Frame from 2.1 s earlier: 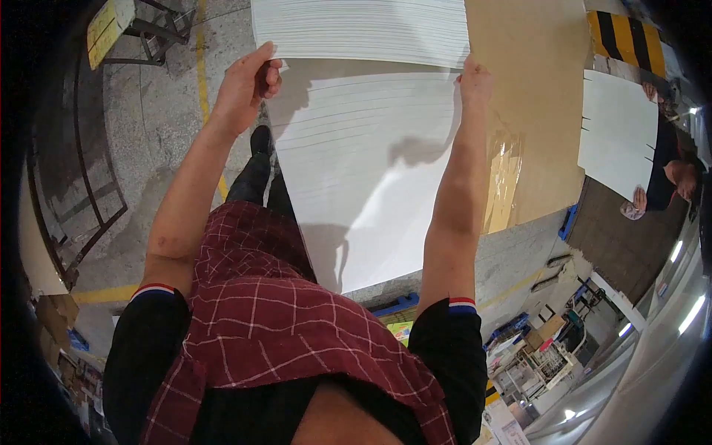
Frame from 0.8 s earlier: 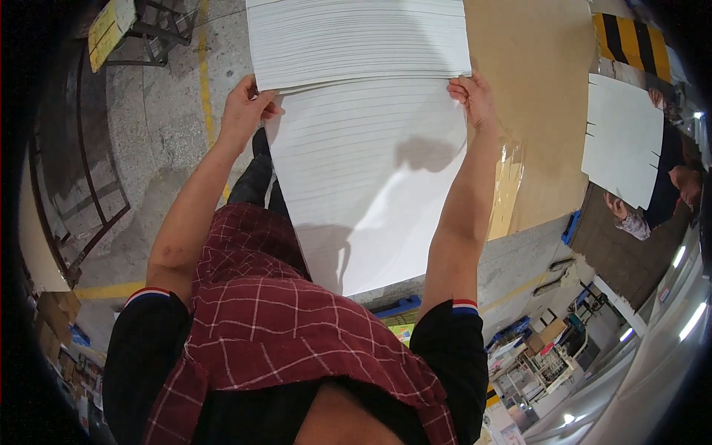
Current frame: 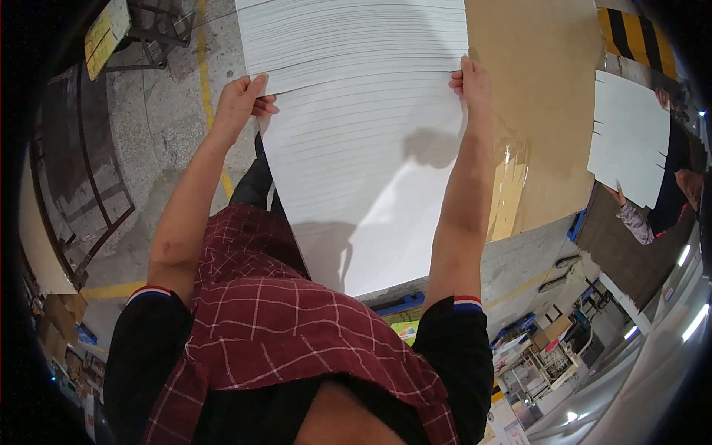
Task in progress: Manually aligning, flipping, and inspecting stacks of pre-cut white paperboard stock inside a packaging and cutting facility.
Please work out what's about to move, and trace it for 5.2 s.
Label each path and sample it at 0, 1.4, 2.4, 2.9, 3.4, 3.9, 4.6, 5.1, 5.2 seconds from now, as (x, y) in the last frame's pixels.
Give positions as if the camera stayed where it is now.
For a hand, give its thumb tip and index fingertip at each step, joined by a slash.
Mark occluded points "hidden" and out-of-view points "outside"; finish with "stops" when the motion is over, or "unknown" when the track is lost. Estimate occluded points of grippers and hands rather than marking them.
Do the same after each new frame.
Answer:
left hand: (265, 75)/(267, 90) (286, 112)/(303, 121) (279, 100)/(280, 108) (245, 75)/(248, 72) (257, 99)/(253, 88) (271, 95)/(270, 92) (277, 82)/(280, 98) (275, 98)/(281, 94) (277, 98)/(278, 92)
right hand: (465, 59)/(457, 68) (483, 73)/(475, 74) (470, 71)/(463, 77) (473, 55)/(470, 60) (466, 64)/(468, 66) (479, 74)/(478, 83) (472, 63)/(464, 76) stops

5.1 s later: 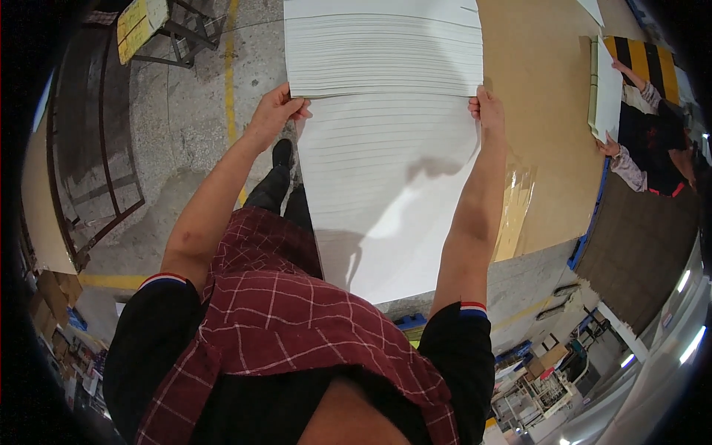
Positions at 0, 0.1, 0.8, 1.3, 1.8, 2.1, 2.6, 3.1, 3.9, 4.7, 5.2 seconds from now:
fanned stack of white paperboard sheets: (385, 47) (384, 46) (385, 40) (392, 36) (379, 30) (378, 26) outside outside (370, 36) (375, 36) (376, 9)
left hand: (303, 97)/(308, 95) (304, 97)/(305, 93) (296, 70)/(301, 86) (312, 71)/(311, 86) (305, 88)/(302, 103) (276, 15)/(287, 27) outside/(282, 2) outside (272, 65)/(276, 82) (290, 87)/(281, 85) (291, 31)/(303, 46)
right hand: (479, 87)/(474, 96) (482, 87)/(475, 95) (491, 85)/(476, 89) (484, 78)/(476, 88) (487, 97)/(477, 105) (493, 43)/(488, 49) (490, 26)/(481, 33) (492, 6)/(487, 18) (466, 74)/(479, 72) (453, 97)/(459, 95) (491, 52)/(492, 58)

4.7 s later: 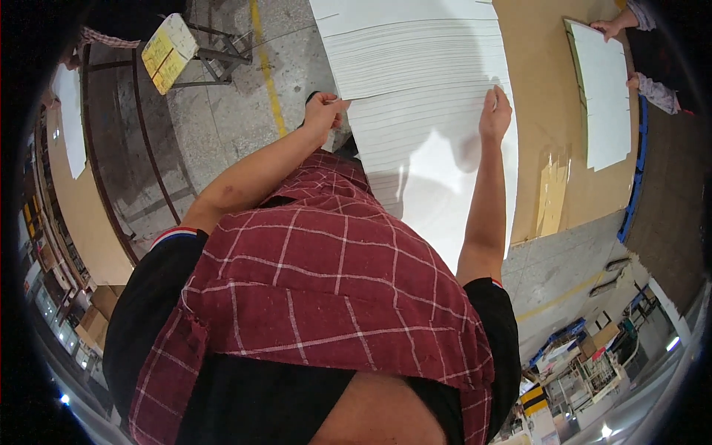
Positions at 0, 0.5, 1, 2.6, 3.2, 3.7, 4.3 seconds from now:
fanned stack of white paperboard sheets: (409, 47) (404, 22) (406, 1) (408, 8) (399, 0) stops
left hand: (345, 102)/(336, 101) (336, 57)/(349, 67) (338, 58)/(351, 71) (332, 17)/(337, 32) (321, 21)/(339, 35) (329, 24)/(337, 38) (324, 29)/(332, 44)
right hand: (490, 92)/(495, 88) (516, 43)/(518, 46) (511, 13)/(494, 32) (497, 17)/(502, 24) (496, 7)/(487, 16) (491, 12)/(493, 16) (492, 17)/(497, 15)

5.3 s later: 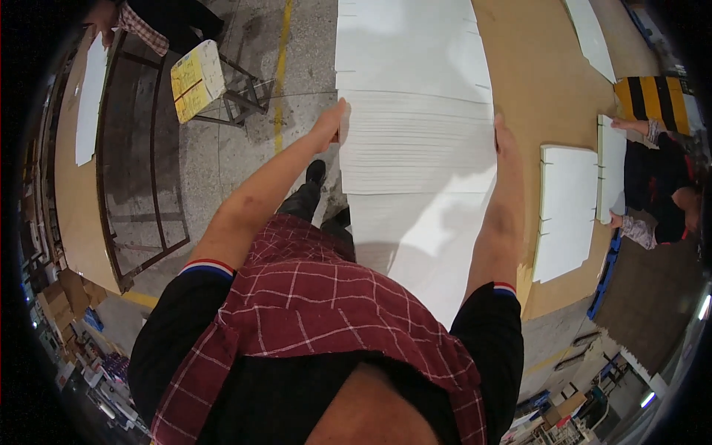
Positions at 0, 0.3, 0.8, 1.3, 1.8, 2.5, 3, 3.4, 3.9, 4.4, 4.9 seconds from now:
fanned stack of white paperboard sheets: (414, 95) (415, 93) (430, 125) (423, 137) (421, 142) (422, 140) (426, 139) (428, 145) (427, 155) (431, 147) (426, 147)
left hand: (343, 103)/(353, 116) (345, 98)/(358, 110) (363, 103)/(364, 112) (359, 110)/(357, 115) (357, 117)/(354, 121) (360, 114)/(356, 119) (361, 114)/(357, 119) (349, 128)/(350, 130) (354, 144)/(367, 150) (361, 192)/(353, 182) (362, 180)/(360, 183)
right hand: (494, 116)/(484, 123) (492, 112)/(490, 124) (505, 128)/(508, 138) (499, 133)/(494, 142) (500, 133)/(505, 135) (498, 133)/(502, 135) (498, 140)/(502, 144) (503, 170)/(500, 178) (502, 166)/(504, 169) (457, 185)/(489, 180) (445, 184)/(486, 181)

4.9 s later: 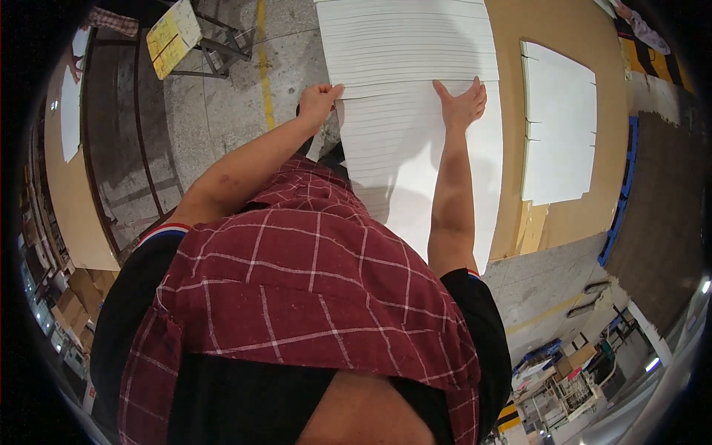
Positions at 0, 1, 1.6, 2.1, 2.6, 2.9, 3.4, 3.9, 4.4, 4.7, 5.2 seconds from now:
fanned stack of white paperboard sheets: (407, 47) (408, 40) (406, 41) (404, 36) (405, 37) (405, 37) (405, 36) (407, 33) (405, 27) stops
left hand: (342, 88)/(341, 93) (335, 86)/(327, 80) (339, 80)/(337, 91) (341, 84)/(333, 84) (341, 81)/(339, 86) (329, 79)/(323, 80) (340, 73)/(341, 81) (341, 74)/(337, 83) (346, 75)/(341, 73) (341, 69)/(329, 70) (341, 61)/(337, 71)
right hand: (435, 85)/(479, 81) (437, 76)/(480, 74) (434, 73)/(477, 73) (432, 68)/(476, 64) (432, 68)/(475, 66) (431, 68)/(473, 66) (432, 69)/(477, 68) (433, 67)/(477, 68) (443, 60)/(483, 62) (439, 57)/(480, 56) (440, 58)/(478, 58)

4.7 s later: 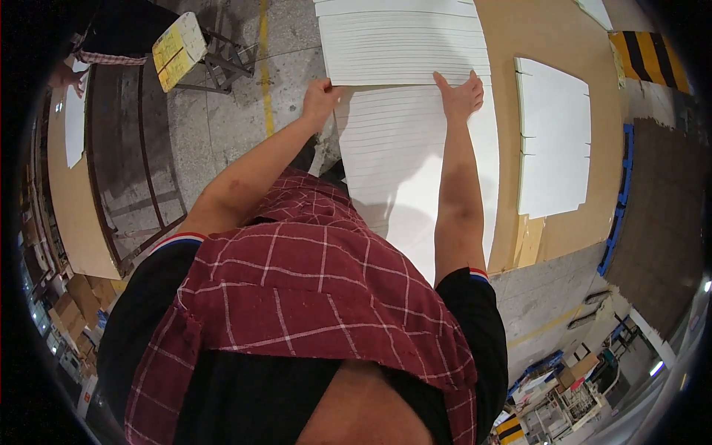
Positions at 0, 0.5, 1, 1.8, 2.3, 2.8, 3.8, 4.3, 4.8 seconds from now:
fanned stack of white paperboard sheets: (403, 42) (405, 45) (404, 50) (404, 51) (403, 41) (399, 37) (395, 19) (392, 20) (386, 14)
left hand: (342, 88)/(330, 89) (341, 81)/(337, 90) (340, 90)/(335, 90) (336, 88)/(325, 83) (329, 87)/(322, 78) (335, 83)/(325, 79) (339, 66)/(342, 79) (347, 77)/(347, 83) (342, 81)/(333, 81)
right hand: (436, 76)/(475, 74) (437, 77)/(474, 76) (490, 83)/(493, 91) (497, 80)/(504, 86) (473, 77)/(474, 79) (447, 63)/(452, 64) (386, 67)/(374, 76) (390, 70)/(377, 84) (378, 68)/(366, 77)

